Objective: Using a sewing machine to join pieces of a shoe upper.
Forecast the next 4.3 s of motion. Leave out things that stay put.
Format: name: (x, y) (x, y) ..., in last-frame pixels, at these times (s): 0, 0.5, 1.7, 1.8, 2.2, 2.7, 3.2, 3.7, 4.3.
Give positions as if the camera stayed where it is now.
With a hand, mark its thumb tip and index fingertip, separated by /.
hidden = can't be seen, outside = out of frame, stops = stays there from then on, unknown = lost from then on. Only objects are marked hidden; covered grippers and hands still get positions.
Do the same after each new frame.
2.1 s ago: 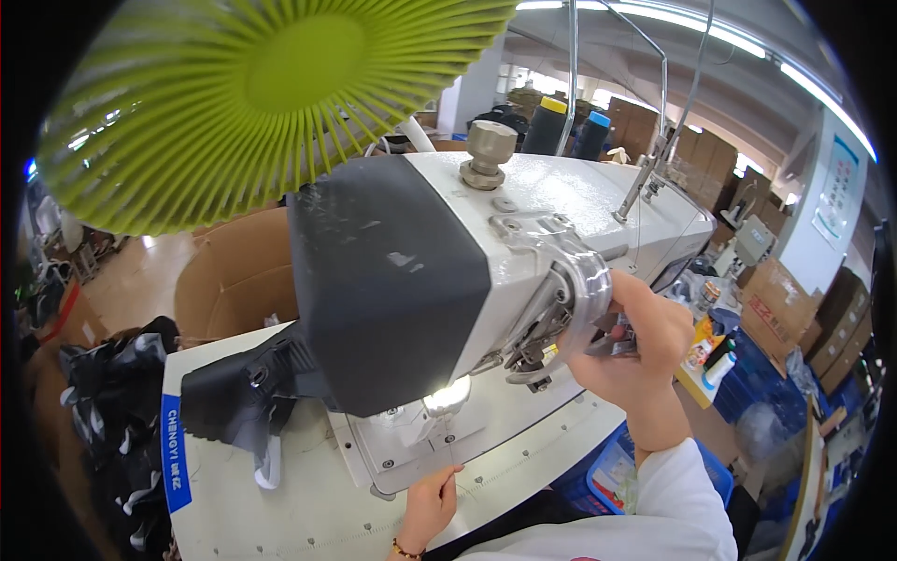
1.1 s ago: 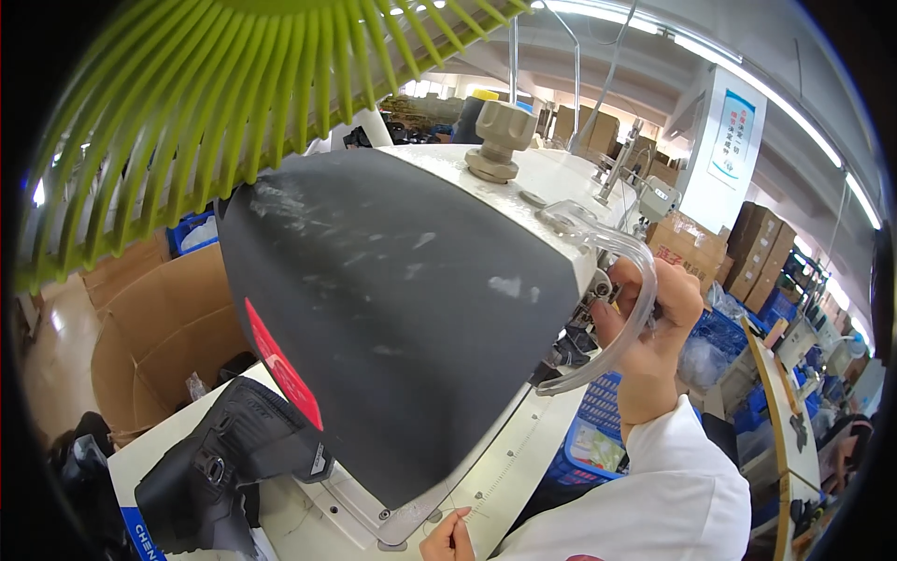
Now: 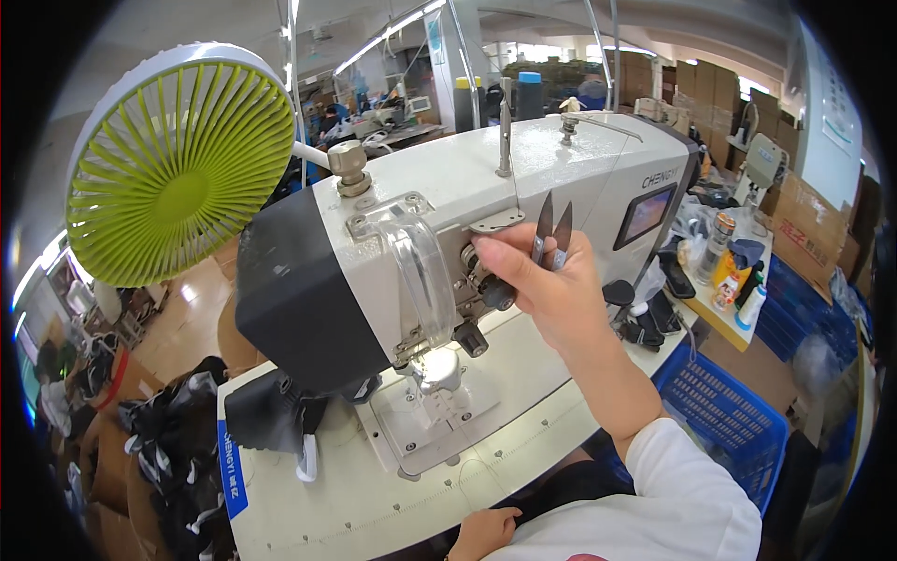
metal thread snips: (551, 241) (568, 244) (538, 245) (528, 244) (579, 249) (578, 283) (555, 298) (561, 298) (564, 296)
thin black sewing thread: (476, 470) (480, 464) hidden hidden (506, 272) (495, 284) (474, 297) stops
left hand: (515, 518)/(523, 514) (514, 520)/(520, 515) (530, 515)/(534, 513) (532, 514)/(536, 511) (533, 513)/(539, 510) (527, 512)/(533, 507) (511, 529)/(516, 528) (504, 537)/(506, 538) (502, 537)/(505, 537)
right hand: (489, 248)/(481, 247) (515, 238)/(504, 237) (499, 287)/(498, 288) (492, 288)/(494, 289) (532, 273)/(530, 272) (527, 284)/(521, 282) (504, 294)/(502, 296) (511, 289)/(506, 291) (518, 284)/(509, 284)

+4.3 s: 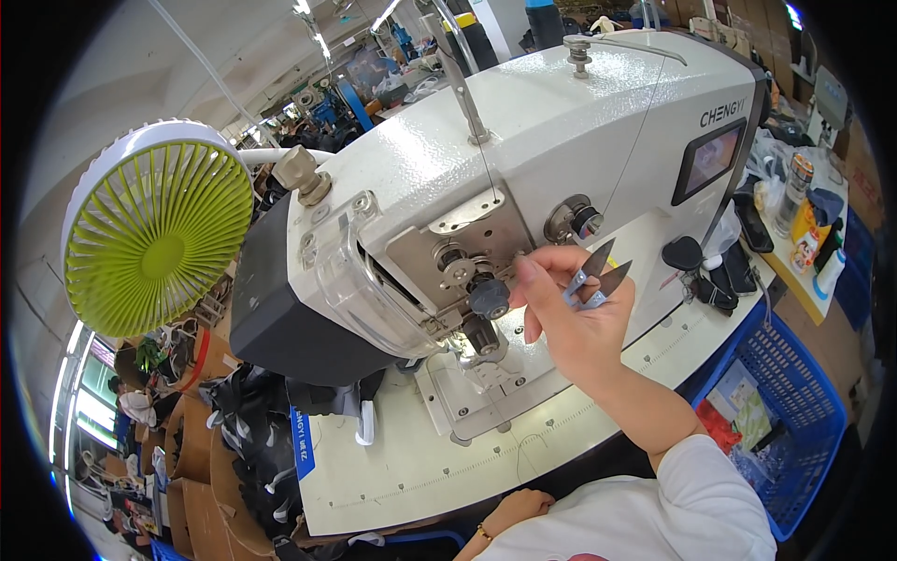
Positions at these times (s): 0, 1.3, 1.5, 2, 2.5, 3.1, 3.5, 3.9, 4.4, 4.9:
metal thread snips: (593, 282) (589, 291) (599, 282) (598, 292) (515, 291) (523, 283) (601, 284) (562, 319) (573, 384) (596, 361)
thin black sewing thread: (516, 258) hidden hidden hidden hidden hidden hidden hidden (490, 293) (430, 394)
left hand: (547, 505)/(551, 504) (484, 549)/(495, 550) outside (278, 560)/outside (374, 489)/(383, 489) (240, 513)/(247, 514) (218, 546)/outside (228, 546)/outside (241, 543)/(270, 560) (265, 545)/outside
right hand: (531, 269)/(524, 267) (488, 328)/(515, 257) (498, 317)/(531, 246) (494, 328)/(525, 252) (472, 322)/(500, 249) (476, 326)/(499, 245) (501, 319)/(517, 257) (479, 348)/(485, 288) (483, 409)/(486, 326) (528, 375)/(513, 277)

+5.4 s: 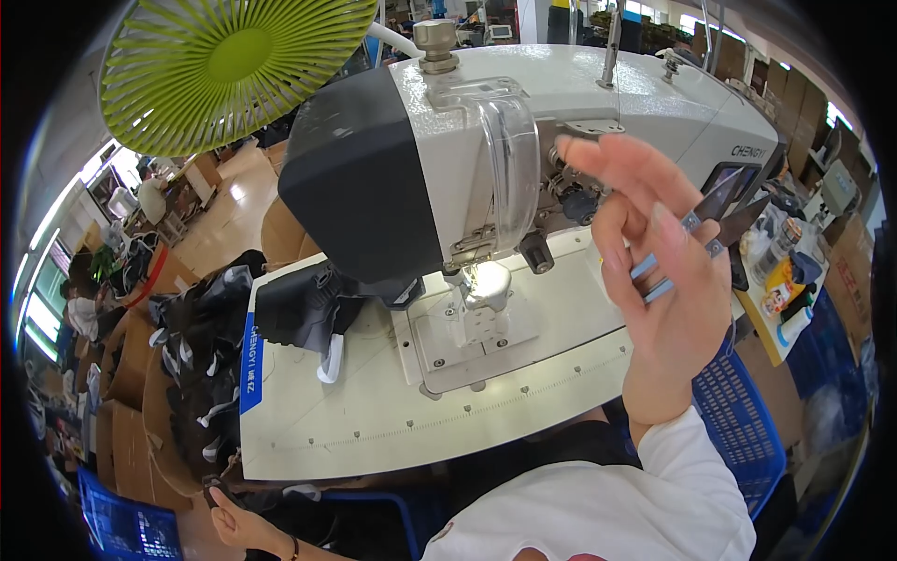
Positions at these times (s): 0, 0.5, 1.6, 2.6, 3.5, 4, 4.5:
metal thread snips: (697, 236) (736, 273) (528, 332) (501, 348) hidden hidden hidden
thin black sewing thread: (370, 381) (337, 411) hidden (502, 402) (487, 415) (498, 411) hidden
left hand: (211, 491)/(237, 520) (205, 538)/(231, 554) (276, 482)/(269, 500) (476, 380)/(492, 380) (459, 317)/(449, 316) (476, 376)/(475, 380) outside
right hand: (665, 208)/(611, 138) (681, 235)/(661, 186) (497, 340)/(490, 340) (484, 346)/(492, 357) (493, 333)/(497, 359) (473, 348)/(485, 366) (457, 464)/(455, 461)

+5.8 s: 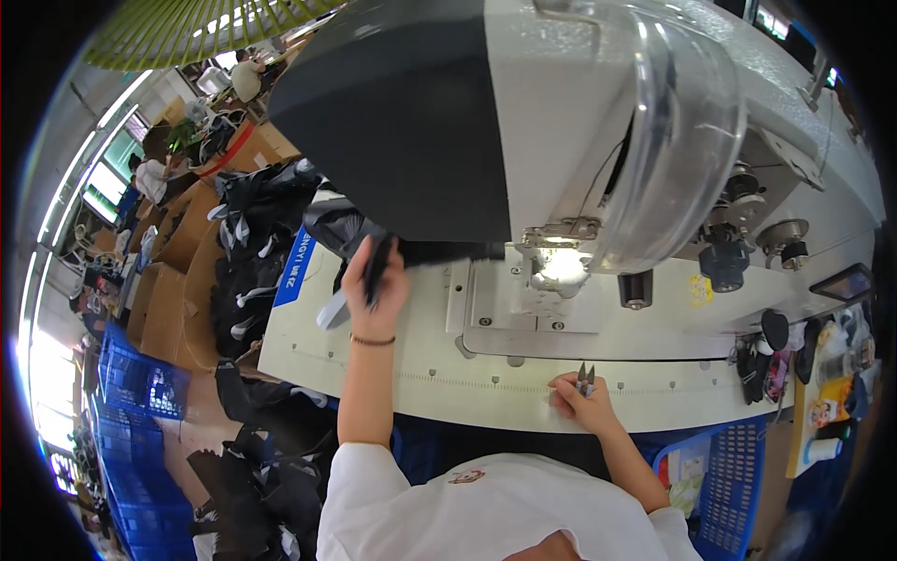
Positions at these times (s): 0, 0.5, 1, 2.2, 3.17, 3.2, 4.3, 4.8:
metal thread snips: (584, 383) (580, 389) (578, 389) (577, 387) (642, 284) (639, 289) (568, 317) (568, 310)
black shoe upper with white tab: (367, 241) (354, 289) (368, 295) (433, 280) (437, 285) stops
left hand: (362, 245)/(380, 226) (377, 298)/(371, 260) (427, 307)/(427, 281) (512, 266)/(522, 256) (515, 276)/(527, 264) stops
right hand: (562, 383)/(553, 389) (556, 388)/(550, 393) (555, 389)/(549, 394) (555, 387)/(550, 389) (597, 291)/(596, 281) (601, 286)/(601, 278) (565, 321)/(576, 307) (569, 312)/(581, 299)

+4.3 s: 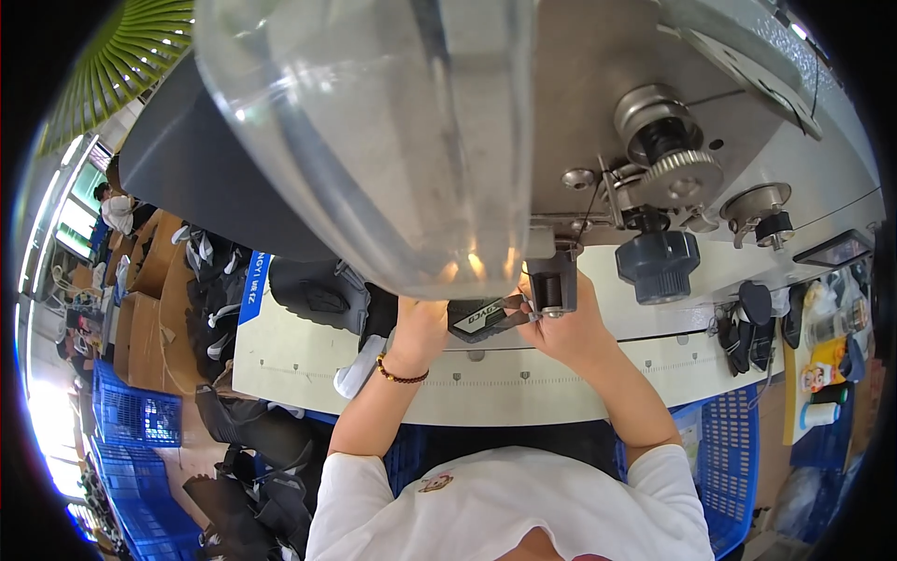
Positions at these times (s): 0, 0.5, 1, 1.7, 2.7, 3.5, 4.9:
metal thread snips: (520, 309) (519, 301) (493, 314) (528, 312) hidden hidden hidden
black shoe upper with white tab: (376, 302) (377, 295) (435, 287) (430, 276) (455, 261) (494, 271) hidden
left hand: (454, 274)/(467, 261) (458, 274)/(469, 262) (436, 271)/(451, 259) (442, 198)/(453, 183) (428, 172)/(447, 166) (486, 298)/(475, 298) (456, 268)/(464, 282)
right hand: (518, 312)/(526, 297) (521, 302)/(531, 289) (502, 309)/(499, 287) (532, 313)/(533, 294) (592, 219)/(586, 202) (541, 283)/(557, 273) (535, 299)/(538, 269)

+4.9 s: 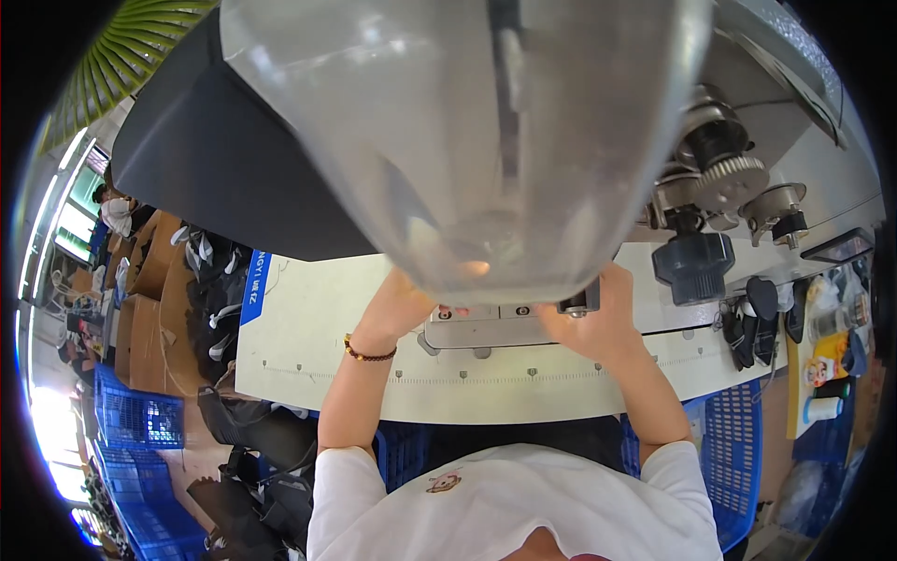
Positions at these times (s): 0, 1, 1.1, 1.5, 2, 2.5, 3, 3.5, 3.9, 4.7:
left hand: (466, 264)/(474, 279) (454, 272)/(463, 251) (461, 271)/(470, 250) (453, 260)/(459, 250) (449, 256)/(457, 234) (434, 240)/(437, 219) (412, 218)/(432, 206) (421, 314)/(412, 299) (460, 303)/(455, 260) (451, 295)/(483, 281)
right hand: (546, 296)/(549, 266) (554, 252)/(544, 236) (561, 250)/(552, 235) (556, 236)/(548, 227) (556, 237)/(543, 223) (559, 237)/(557, 220) (561, 269)/(554, 233) (540, 289)/(554, 272) (532, 283)/(555, 285) (531, 292)/(559, 299)

